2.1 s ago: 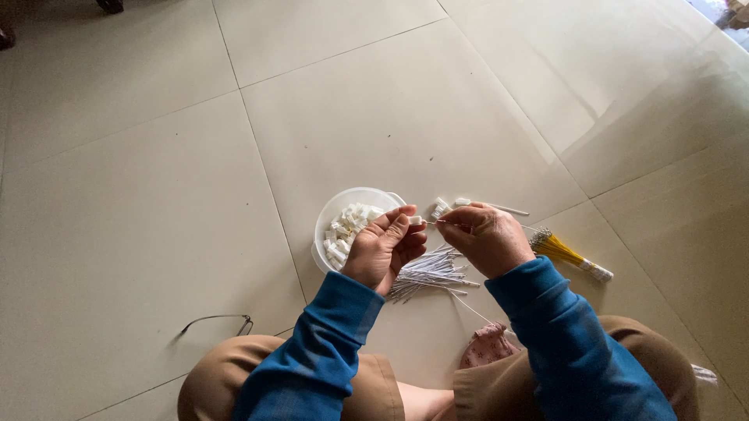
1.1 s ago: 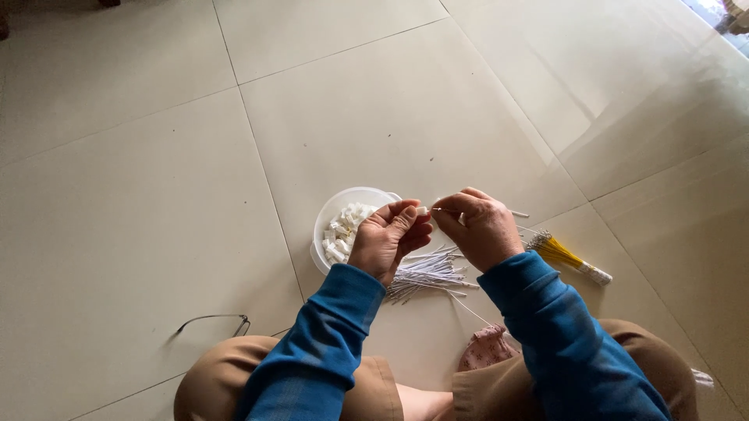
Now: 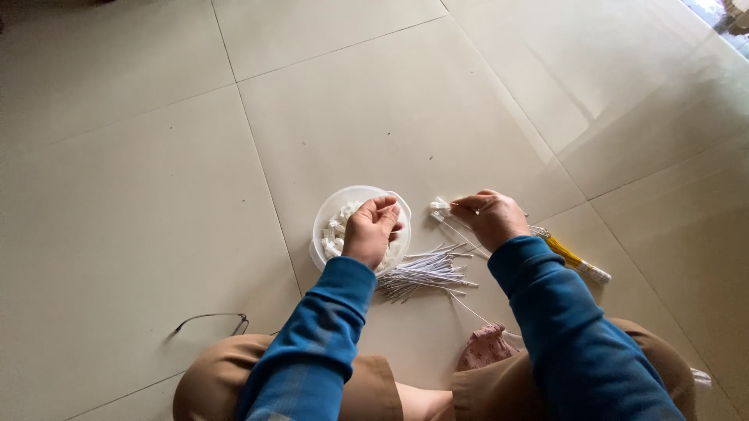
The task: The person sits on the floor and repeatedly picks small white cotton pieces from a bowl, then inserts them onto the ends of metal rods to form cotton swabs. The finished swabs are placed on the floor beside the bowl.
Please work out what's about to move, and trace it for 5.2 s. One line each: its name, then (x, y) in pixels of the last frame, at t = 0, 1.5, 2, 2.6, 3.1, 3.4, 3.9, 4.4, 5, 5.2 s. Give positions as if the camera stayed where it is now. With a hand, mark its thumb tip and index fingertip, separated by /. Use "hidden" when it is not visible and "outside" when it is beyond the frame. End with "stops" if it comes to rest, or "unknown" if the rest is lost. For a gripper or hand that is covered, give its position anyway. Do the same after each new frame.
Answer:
small white piece: hidden hidden (407, 190) (409, 201) (416, 203) (418, 210) (407, 209) (406, 209) (413, 206) (412, 206)
thin white metal-tipped rod: hidden (452, 192) (429, 188) (426, 204) (427, 203) (430, 202) (423, 207) stops
left hand: (396, 209)/(392, 201) (381, 219)/(382, 215) (392, 183)/(399, 183) (393, 194)/(400, 195) (407, 201)/(407, 193) (418, 207)/(419, 199) (401, 198)/(388, 197) stops
right hand: (454, 212)/(454, 209) (455, 200)/(451, 195) (440, 195)/(436, 189) (436, 208)/(434, 204) stops

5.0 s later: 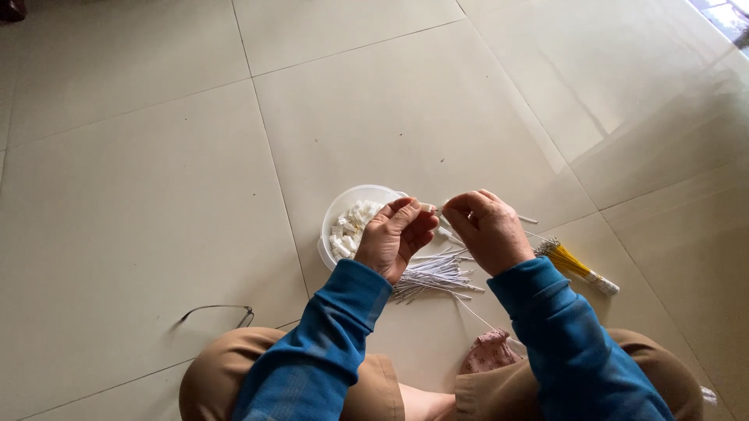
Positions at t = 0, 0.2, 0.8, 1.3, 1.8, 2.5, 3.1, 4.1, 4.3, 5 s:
small white piece: (427, 208) (426, 208) (427, 210) (426, 211) (431, 214) (430, 207) (438, 224) hidden hidden hidden
left hand: (413, 200)/(406, 201) (413, 202)/(406, 203) (416, 205)/(413, 201) (414, 205)/(415, 203) (420, 209)/(418, 207) (422, 202)/(413, 201) (399, 247)/(402, 245) (398, 244)/(392, 235) (401, 227)/(397, 224) (435, 239)/(428, 233)
right hand: (449, 213)/(447, 211) (446, 214)/(447, 212) (447, 214)/(449, 214) (449, 215)/(450, 213) (441, 219)/(444, 216) (445, 212)/(445, 211) (438, 255)/(436, 247) (444, 238)/(447, 233) (442, 237)/(448, 237) (438, 239)/(439, 243)

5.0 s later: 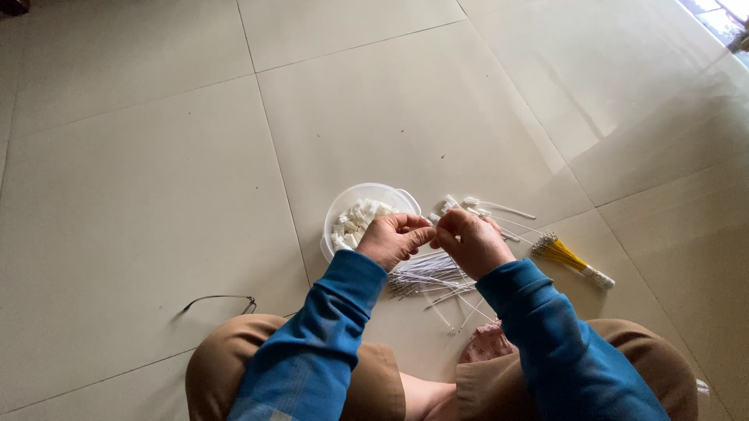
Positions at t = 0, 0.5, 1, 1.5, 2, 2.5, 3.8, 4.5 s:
small white piece: (429, 229) (427, 218) (423, 214) (424, 209) (421, 205) (417, 209) (419, 216) (418, 220)
thin white metal-tipped rod: (438, 232) (439, 220) (440, 212) (442, 212) (444, 212) (438, 213) (429, 217) (430, 216)
left hand: (433, 230)/(426, 225) (429, 220)/(424, 220) (418, 213)/(421, 202) (413, 208)/(417, 202) (407, 202)/(416, 203) (399, 196)/(415, 211) (402, 208)/(413, 212) (408, 208)/(420, 217)
right hand: (436, 231)/(437, 234) (441, 220)/(439, 223) (450, 217)/(449, 216) (455, 219)/(450, 217) (455, 215)/(452, 217) (453, 217)/(450, 217) (434, 225)/(436, 229) (436, 223)/(437, 225)

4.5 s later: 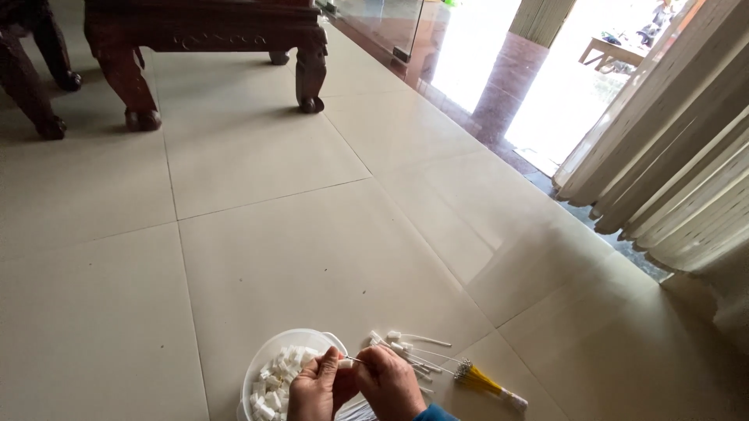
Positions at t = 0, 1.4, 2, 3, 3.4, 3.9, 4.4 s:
thin white metal-tipped rod: hidden (373, 334) (362, 356) (365, 363) stops
left hand: (334, 353)/(345, 360) (338, 401)/(334, 395) (338, 349)/(337, 350) (335, 350)/(336, 358) stops
right hand: (361, 365)/(362, 367) (376, 347)/(374, 342) (372, 363)/(368, 356) (376, 363)/(373, 363) (374, 364)/(372, 364) stops

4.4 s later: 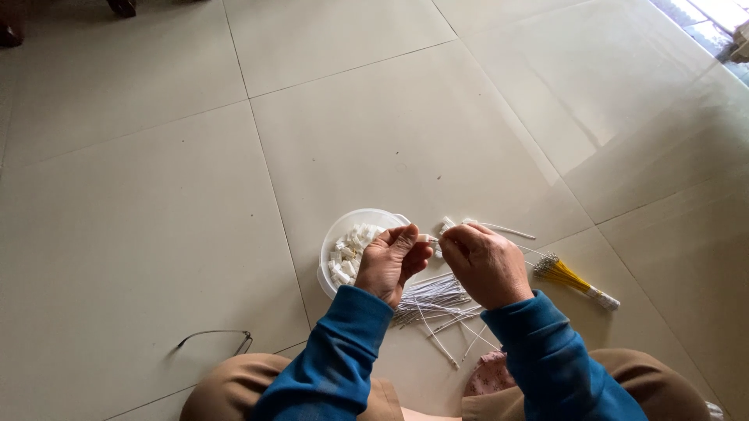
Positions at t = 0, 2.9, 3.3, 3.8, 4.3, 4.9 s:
right hand: (440, 238)/(441, 241) (720, 321)/(697, 303) (632, 208)/(628, 184) (478, 274)/(472, 277) (463, 291)/(447, 290) (443, 317)/(444, 309)

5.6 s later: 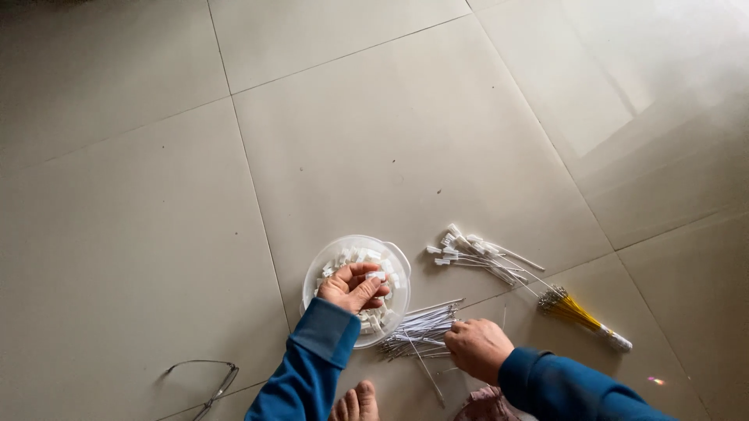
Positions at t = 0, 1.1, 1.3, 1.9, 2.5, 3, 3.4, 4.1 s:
small white piece: (376, 276) (403, 279) (413, 273) (409, 242) (420, 219) (421, 234) (416, 240) (430, 240)
thin white metal-tipped rod: hidden (434, 288) (438, 276) (442, 241) (453, 221) (447, 242) (436, 247) (441, 243)
left hand: (375, 283)/(374, 271) (399, 284)/(398, 269) (405, 276)/(404, 262) (404, 242)/(403, 228) (411, 220)/(411, 206) (411, 236)/(412, 220) (410, 243)/(409, 226) (425, 241)/(424, 231)
right hand: (453, 347)/(459, 349) (448, 295)/(448, 296) (449, 280)/(447, 280) (464, 244)/(460, 245) (464, 224)/(471, 225) (459, 243)/(468, 248) (446, 251)/(451, 254) (446, 248)/(448, 255)

